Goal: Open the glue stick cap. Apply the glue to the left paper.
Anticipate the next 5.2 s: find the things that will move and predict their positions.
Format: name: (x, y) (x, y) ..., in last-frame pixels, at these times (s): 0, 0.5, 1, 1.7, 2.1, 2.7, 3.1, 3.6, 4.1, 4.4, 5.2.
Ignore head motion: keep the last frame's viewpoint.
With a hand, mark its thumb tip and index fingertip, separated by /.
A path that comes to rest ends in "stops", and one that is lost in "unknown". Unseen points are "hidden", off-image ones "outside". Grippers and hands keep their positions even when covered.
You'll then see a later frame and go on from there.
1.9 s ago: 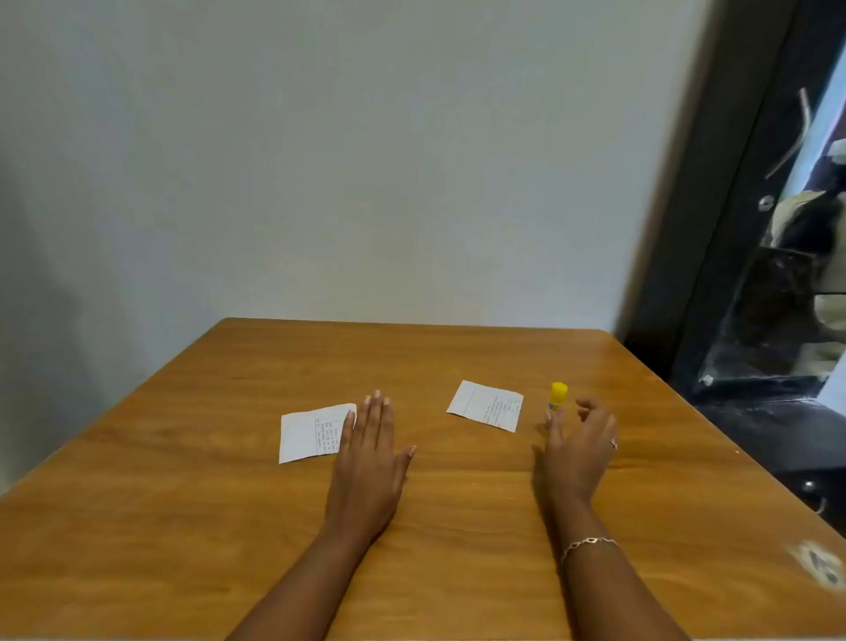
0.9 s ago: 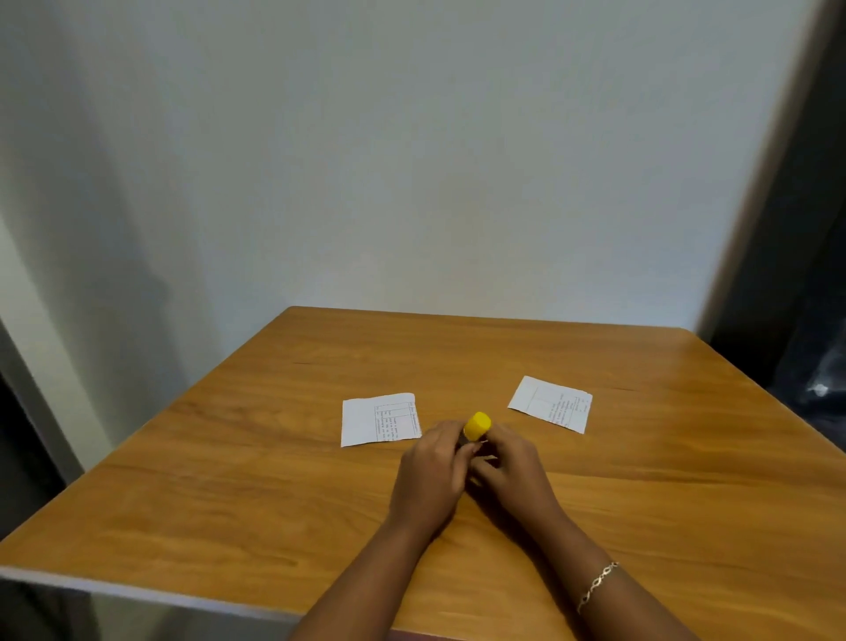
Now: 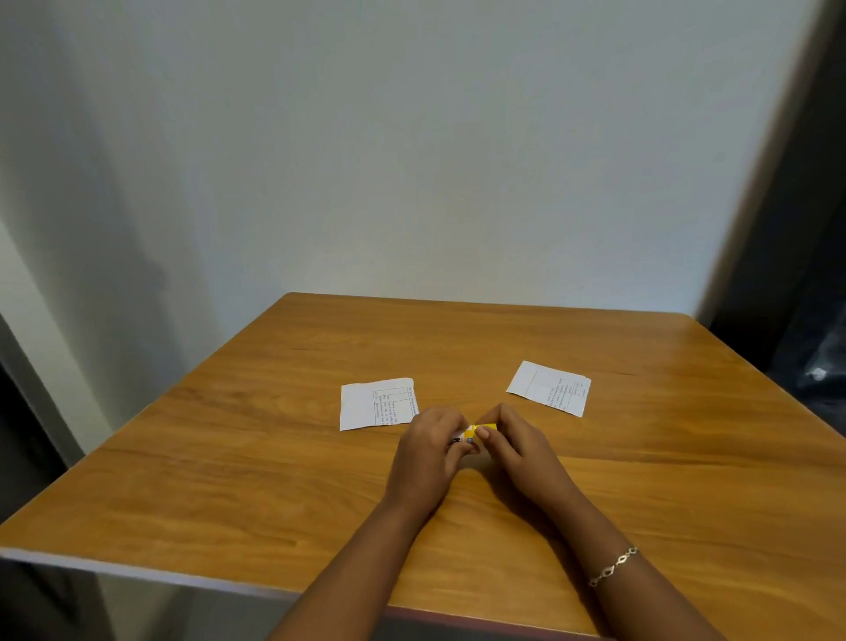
glue stick: (463, 436) (465, 437) (466, 436) (470, 434) (452, 418) (438, 412) (431, 408) (435, 412) (432, 415) (436, 415) (429, 416)
yellow glue cap: (485, 430) (485, 432) (490, 431) (497, 433) (536, 415) (527, 430) stops
left hand: (469, 439)/(466, 432) (475, 436)/(467, 430) (471, 435)/(470, 427) (479, 434)/(475, 426) (464, 421)/(457, 413) (453, 419)/(445, 399) (453, 416)/(437, 399) (458, 417)/(441, 400) (447, 417)/(435, 409) (447, 415)/(446, 401) (440, 414)/(431, 403)
right hand: (473, 428)/(476, 435) (480, 424)/(480, 434) (482, 433)/(480, 436) (480, 439)/(484, 432) (520, 422)/(513, 405) (531, 436)/(521, 418) (541, 423)/(525, 395) (433, 449)/(444, 438) (423, 456)/(437, 435) (435, 447)/(430, 440) (420, 454)/(439, 440)

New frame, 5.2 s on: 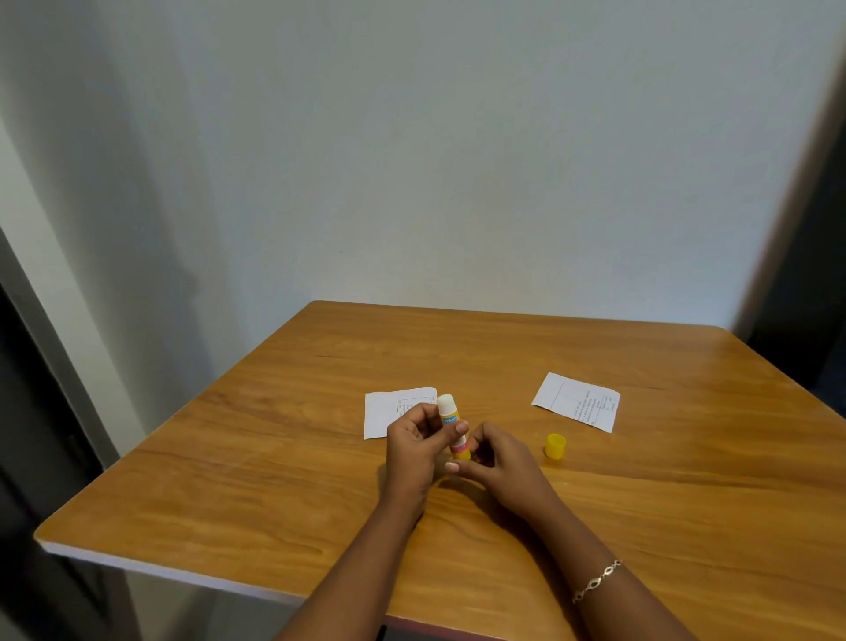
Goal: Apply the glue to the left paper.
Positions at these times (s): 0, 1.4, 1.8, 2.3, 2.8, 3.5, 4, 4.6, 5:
glue stick: (453, 427) (450, 428) (454, 422) (453, 420) (454, 420) (455, 421) (457, 419) (486, 417) (489, 417)
white paper note: (395, 410) (395, 410) (395, 410) (395, 410) (395, 410) (395, 410) (395, 410) (404, 408) (433, 443)
left hand: (465, 425)/(456, 414) (462, 422)/(445, 424) (463, 422)/(457, 414) (459, 418)/(460, 405) (459, 417)/(463, 403) (463, 419)/(460, 409) (465, 422)/(468, 413) (429, 411)/(418, 403) (458, 449)/(454, 457)
right hand: (444, 466)/(464, 452) (440, 472)/(452, 451) (449, 459)/(453, 453) (451, 456)/(451, 448) (454, 454)/(447, 451) (446, 463)/(458, 450) (459, 455)/(447, 453) (474, 429)/(467, 423) (481, 427)/(469, 424)

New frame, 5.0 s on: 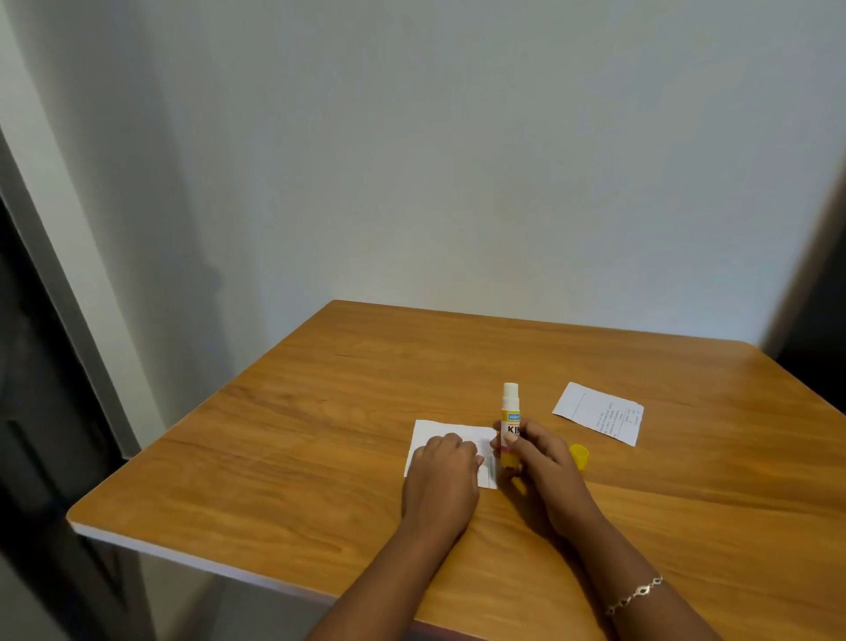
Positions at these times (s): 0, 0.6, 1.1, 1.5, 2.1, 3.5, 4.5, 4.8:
glue stick: (510, 423) (464, 377) (433, 391) (435, 396) (474, 403) (505, 408) (510, 439) (512, 448)
left hand: (477, 455)/(472, 462) (478, 459)/(478, 451) (476, 462)/(475, 454) (478, 462)/(476, 457) (481, 458)/(478, 451) stops
right hand: (502, 433)/(490, 430) (456, 378)/(453, 379) (422, 391)/(428, 398) (423, 396)/(430, 401) (463, 402)/(472, 407) (494, 402)/(501, 414) (494, 434)/(503, 444) (496, 444)/(506, 458)

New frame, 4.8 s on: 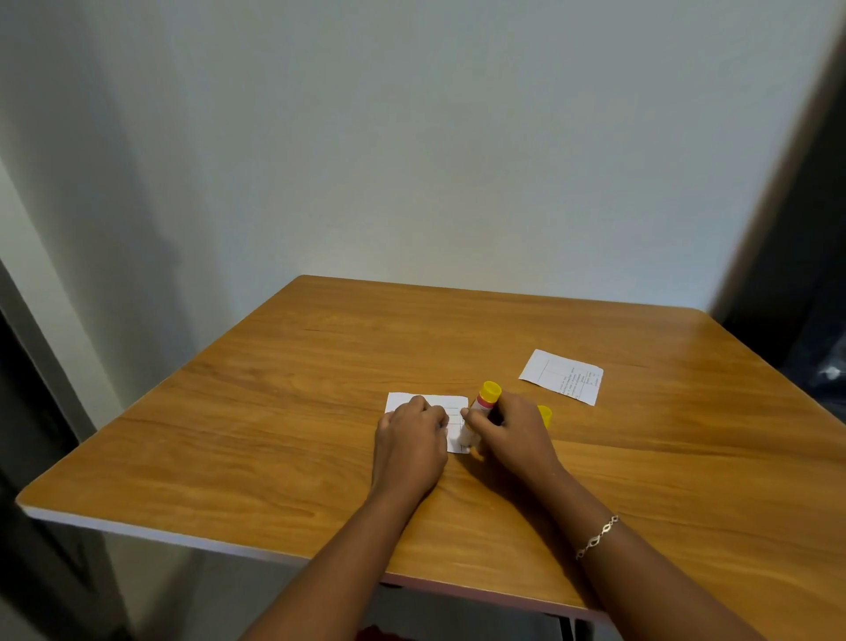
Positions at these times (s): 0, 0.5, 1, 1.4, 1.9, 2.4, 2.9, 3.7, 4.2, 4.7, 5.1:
glue stick: (480, 411) (500, 402) (498, 404) (484, 378) (475, 380) (477, 393) (480, 413) (494, 416) (500, 413) (494, 393) (490, 394)
white paper note: (430, 418) (432, 420) (435, 433) (439, 432) (438, 432) (438, 432) (436, 432) (439, 430) (425, 426) stops
right hand: (465, 408)/(474, 420) (486, 395)/(488, 412) (486, 395)/(488, 414) (472, 375)/(477, 385) (463, 373)/(471, 386) (465, 388)/(472, 402) (466, 410)/(479, 429) (481, 407)/(485, 428) (487, 402)/(495, 428) (483, 387)/(490, 403) (479, 387)/(488, 407)

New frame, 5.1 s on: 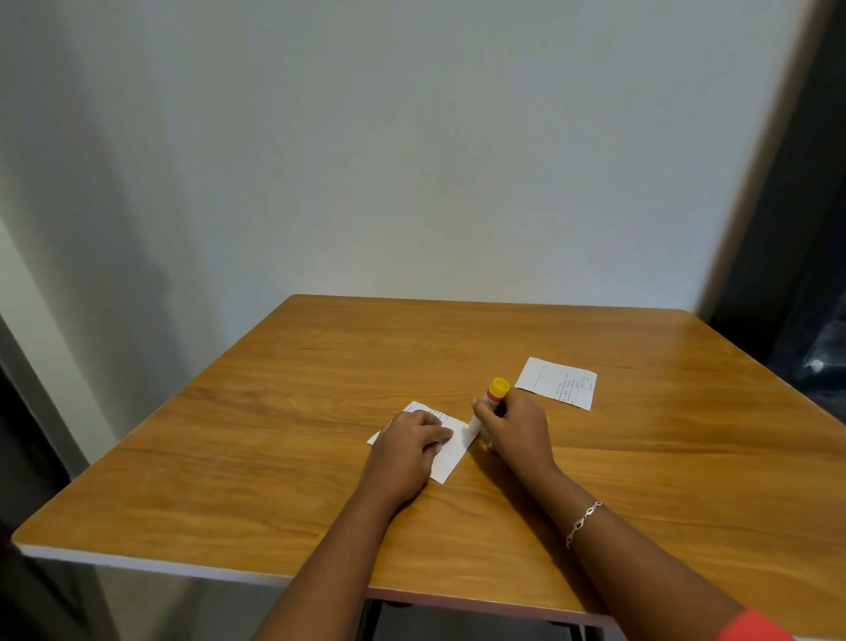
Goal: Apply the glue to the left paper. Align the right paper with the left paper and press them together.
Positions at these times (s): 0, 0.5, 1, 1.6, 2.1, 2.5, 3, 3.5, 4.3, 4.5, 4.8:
glue stick: (488, 404) (478, 421) (459, 444) (551, 411) (567, 406) stops
white paper note: (430, 440) (426, 440) (421, 436) (433, 439) (434, 439) (433, 438) (435, 438) (437, 437) (408, 433) (400, 431) (389, 430)
white paper note: (556, 382) (556, 382) (556, 382) (556, 382) (556, 382) (556, 382) (557, 379) (573, 345) (429, 414) (432, 426) (444, 445)
left hand: (437, 434)/(453, 424) (438, 434)/(452, 425) (438, 438)/(453, 435) (433, 435)/(453, 431) (433, 434)/(453, 429) (434, 433)/(455, 427) (435, 434)/(455, 428) (440, 436)/(456, 418) (389, 396)/(388, 399) (391, 408)/(393, 412) (373, 386)/(374, 391)
right hand: (477, 398)/(487, 417) (463, 417)/(472, 434) (441, 443)/(450, 456) (548, 413)/(548, 385) (558, 424)/(560, 394) (597, 420)/(585, 388) (581, 396)/(575, 397) (607, 346)/(601, 345) (473, 396)/(466, 405) (476, 419)/(469, 418) (489, 426)/(481, 425)

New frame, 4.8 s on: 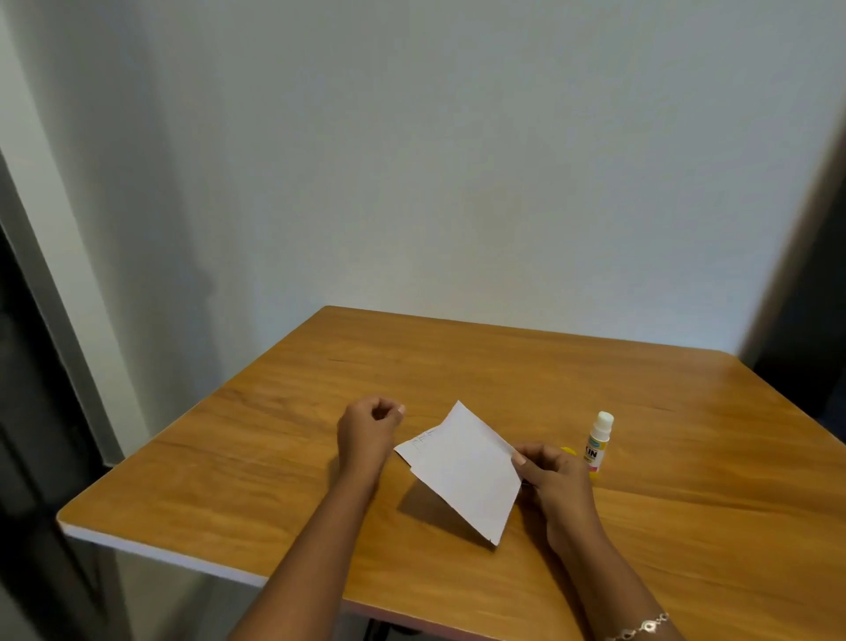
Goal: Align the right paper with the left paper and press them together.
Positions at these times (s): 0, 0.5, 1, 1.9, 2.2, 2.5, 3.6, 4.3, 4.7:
white paper note: (412, 449) (424, 464) (455, 422) hidden hidden hidden hidden hidden hidden
white paper note: (468, 472) (473, 486) (477, 490) (460, 446) (462, 446) (463, 445) (462, 442) (466, 440) (468, 438)
left hand: (400, 404)/(400, 409) (425, 429)/(421, 426) (424, 420)/(437, 411) (434, 426)/(440, 412) (433, 427)/(441, 414) (433, 425)/(441, 411) (432, 424)/(440, 410) (437, 400)/(436, 381) (437, 391)/(437, 376)
right hand: (513, 456)/(505, 454) (513, 462)/(502, 462) (509, 450)/(505, 448) (493, 413)/(497, 409) (494, 410)/(501, 400) (494, 406)/(498, 399) (499, 403)/(500, 404) (506, 400)/(504, 404) (508, 397)/(503, 405)

